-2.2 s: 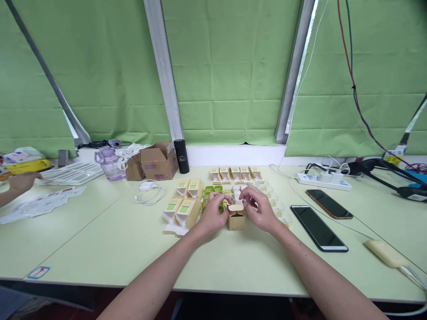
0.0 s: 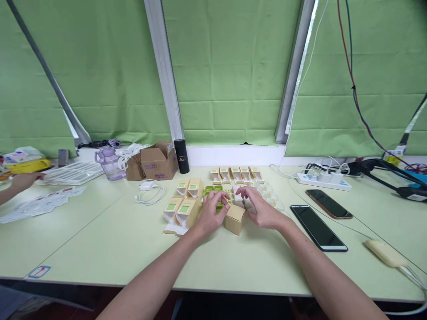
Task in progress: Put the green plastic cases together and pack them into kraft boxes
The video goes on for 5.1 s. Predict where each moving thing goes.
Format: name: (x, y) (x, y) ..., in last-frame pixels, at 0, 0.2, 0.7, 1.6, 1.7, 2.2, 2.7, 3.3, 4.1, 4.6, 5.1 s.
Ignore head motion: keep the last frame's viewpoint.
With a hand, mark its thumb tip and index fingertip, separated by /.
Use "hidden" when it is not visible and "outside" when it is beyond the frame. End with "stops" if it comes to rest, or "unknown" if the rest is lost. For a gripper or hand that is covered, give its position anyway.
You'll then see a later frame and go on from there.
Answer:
small kraft box: (234, 220) (234, 219) (236, 219) (238, 217) (238, 217) (234, 205) (207, 164) (205, 173) stops
left hand: (228, 205)/(230, 202) (225, 205)/(229, 200) (222, 208)/(230, 202) (238, 220)/(242, 207) (238, 222)/(243, 208) (234, 208)/(240, 192) (207, 170)/(210, 162) (206, 174)/(206, 167) (204, 181)/(207, 179) (205, 181)/(208, 177) (207, 179)/(215, 175)
right hand: (249, 214)/(238, 198) (244, 214)/(236, 197) (250, 220)/(232, 197) (252, 202)/(243, 189) (252, 202)/(244, 189) (251, 200)/(244, 188) (249, 200)/(242, 189) (246, 201)/(239, 192) (243, 202)/(236, 194) (243, 204)/(234, 196) (240, 212)/(233, 213)

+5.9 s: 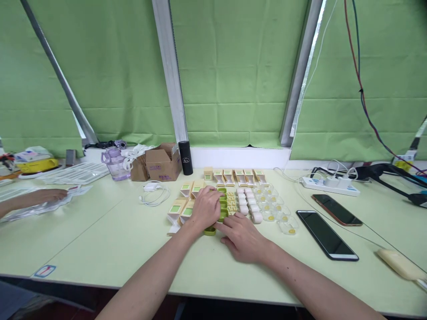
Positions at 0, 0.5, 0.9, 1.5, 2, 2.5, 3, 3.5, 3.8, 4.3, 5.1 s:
green plastic case shell: (210, 230) (218, 233) (224, 234) (233, 212) (236, 203) (236, 201) (236, 200) (235, 200) (236, 200) (237, 200) (237, 204)
left hand: (216, 200)/(226, 197) (216, 201)/(226, 198) (216, 201)/(225, 199) (218, 200)/(226, 195) (229, 212)/(234, 195) (229, 208)/(233, 196) (229, 203)/(232, 194) (231, 201)/(231, 197) (232, 201)/(232, 201) (230, 202)/(232, 208) (229, 209)/(239, 196)
right hand: (224, 239)/(214, 229) (228, 239)/(225, 239) (235, 239)/(228, 229) (239, 218)/(233, 207) (242, 210)/(238, 197) (241, 207)/(241, 194) (241, 203)/(240, 193) (240, 209)/(240, 194) (240, 208)/(239, 195) (241, 206)/(240, 194) (240, 203)/(241, 193)

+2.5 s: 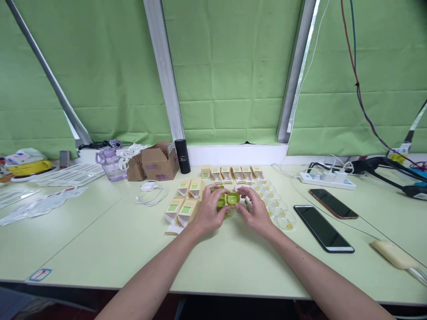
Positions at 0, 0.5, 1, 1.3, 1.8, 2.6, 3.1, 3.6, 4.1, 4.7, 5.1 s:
green plastic case shell: (233, 198) (233, 197) (232, 197) (232, 198) (234, 197) (234, 201) (227, 194) (225, 192) stops
white plastic insert: (254, 214) (254, 214) (254, 214) (254, 214) (254, 214) (254, 214) (254, 214) (253, 214) (248, 212) (242, 195) (242, 196)
left hand: (226, 206)/(229, 194) (226, 200)/(228, 191) (228, 198)/(227, 194) (228, 198)/(229, 199) (226, 199)/(229, 205) (226, 206)/(236, 194) (227, 202)/(225, 188) stops
right hand: (237, 204)/(237, 192) (238, 201)/(237, 191) (237, 206)/(237, 191) (237, 205)/(236, 193) (238, 203)/(237, 191) (237, 200)/(237, 190) (251, 202)/(248, 201) (256, 214)/(252, 210) (253, 214)/(248, 210) (245, 193)/(242, 191) (242, 198)/(242, 192)

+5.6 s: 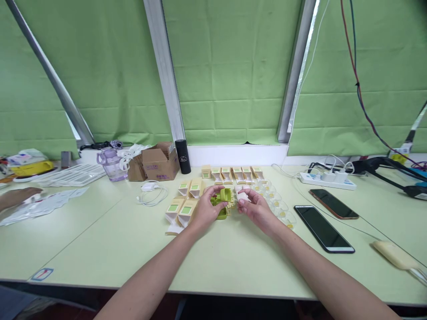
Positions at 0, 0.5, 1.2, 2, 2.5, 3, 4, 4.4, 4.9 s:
white plastic insert: (243, 197) (239, 195) (238, 198) (237, 199) (243, 206) (242, 211) (241, 221) stops
left hand: (226, 202)/(224, 188) (226, 203)/(225, 188) (229, 207)/(229, 191) (231, 208)/(231, 193) (225, 200)/(223, 185) (223, 198)/(221, 184) (230, 204)/(227, 187) (232, 206)/(230, 190) (234, 208)/(232, 192)
right hand: (238, 201)/(240, 195) (241, 199)/(238, 192) (238, 198)/(238, 198) (238, 199)/(236, 202) (243, 210)/(241, 205) (235, 226)/(231, 218) (241, 194)/(239, 192) (238, 198)/(238, 195) (240, 201)/(235, 200)

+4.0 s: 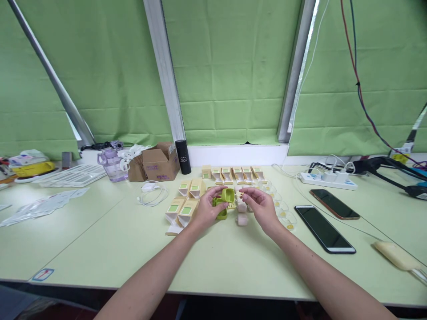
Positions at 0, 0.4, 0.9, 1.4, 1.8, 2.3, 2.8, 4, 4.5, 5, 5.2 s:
green plastic case shell: (228, 195) (230, 197) (232, 199) (231, 201) (232, 202) (228, 196) (235, 200) stops
small pale yellow plastic piece: (241, 195) (237, 197) (235, 200) hidden hidden hidden (229, 199) stops
left hand: (230, 204)/(228, 187) (233, 206)/(230, 191) (234, 208)/(232, 192) (236, 210)/(234, 194) (235, 211)/(235, 195) (230, 205)/(229, 190) (229, 200)/(228, 197) (228, 200)/(228, 203) stops
right hand: (241, 194)/(239, 192) (238, 198)/(238, 196) (241, 201)/(235, 200) (240, 201)/(236, 203) (238, 202)/(235, 205) (240, 206)/(234, 193) stops

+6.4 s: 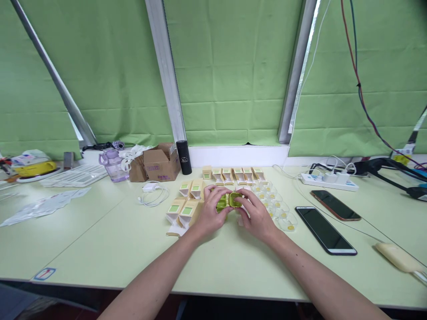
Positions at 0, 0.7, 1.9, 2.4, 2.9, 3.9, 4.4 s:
green plastic case shell: (235, 200) (234, 198) (235, 199) (233, 202) (226, 191) (227, 193) (230, 199)
white plastic insert: (241, 222) (241, 222) (241, 222) (241, 222) (243, 220) (243, 197) (239, 199)
left hand: (232, 206)/(233, 194) (232, 205)/(232, 193) (229, 205)/(235, 192) (229, 206)/(235, 196) (227, 199)/(223, 184) (229, 202)/(225, 187) (231, 208)/(231, 192)
right hand: (241, 206)/(232, 201) (240, 205)/(232, 201) (243, 196)/(242, 203) (240, 198)/(240, 205) (243, 212)/(243, 211) (246, 192)/(244, 200) (241, 197)/(239, 200)

